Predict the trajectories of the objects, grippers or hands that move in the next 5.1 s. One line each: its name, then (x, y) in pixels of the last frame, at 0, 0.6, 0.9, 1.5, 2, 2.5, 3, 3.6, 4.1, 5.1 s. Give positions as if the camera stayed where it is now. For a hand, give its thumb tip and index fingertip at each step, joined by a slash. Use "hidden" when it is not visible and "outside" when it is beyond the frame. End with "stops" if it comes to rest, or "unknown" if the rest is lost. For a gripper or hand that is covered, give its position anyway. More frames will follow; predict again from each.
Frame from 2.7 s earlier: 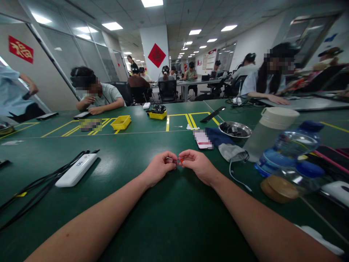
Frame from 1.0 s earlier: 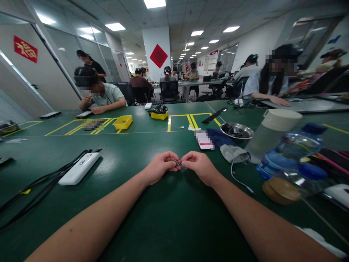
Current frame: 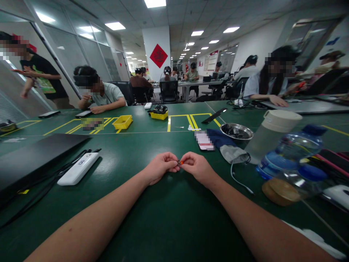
small dark metal part: (178, 163) (178, 164) (177, 165) (178, 165) (179, 162) (179, 164) (176, 170) hidden hidden hidden
left hand: (179, 164)/(178, 161) (178, 163)/(177, 162) (180, 164)/(179, 162) (181, 165)/(182, 162) (179, 163)/(181, 159) (181, 165)/(182, 162) (176, 174)/(181, 165) (174, 165)/(176, 166) (148, 168)/(150, 162) (153, 182)/(157, 176)
right hand: (181, 166)/(182, 162) (181, 168)/(182, 163) (181, 168)/(182, 163) (182, 168)/(183, 162) (183, 165)/(184, 161) (182, 167)/(182, 164) (178, 177)/(173, 168) (178, 178)/(173, 158) (188, 201)/(184, 177) (158, 211)/(153, 198)

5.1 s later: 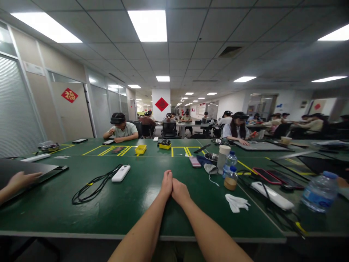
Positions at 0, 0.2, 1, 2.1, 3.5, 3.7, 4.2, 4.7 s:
left hand: (171, 173)/(172, 172) (169, 173)/(170, 172) (175, 178)/(174, 174) (173, 183)/(175, 177) (126, 187)/(127, 188) (132, 185)/(130, 186) (185, 186)/(185, 182) (175, 187)/(179, 185)
right hand: (173, 186)/(170, 183) (174, 184)/(171, 182) (180, 181)/(179, 181) (184, 178)/(182, 176) (187, 179)/(185, 177) (184, 180)/(182, 179) (186, 180)/(183, 180) (186, 185)/(184, 182)

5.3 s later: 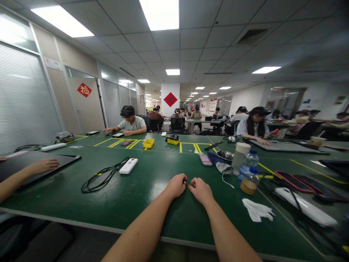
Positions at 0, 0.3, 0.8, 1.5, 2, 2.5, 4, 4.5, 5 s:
right hand: (190, 186)/(191, 185) (189, 185)/(189, 186) (191, 179)/(190, 177) stops

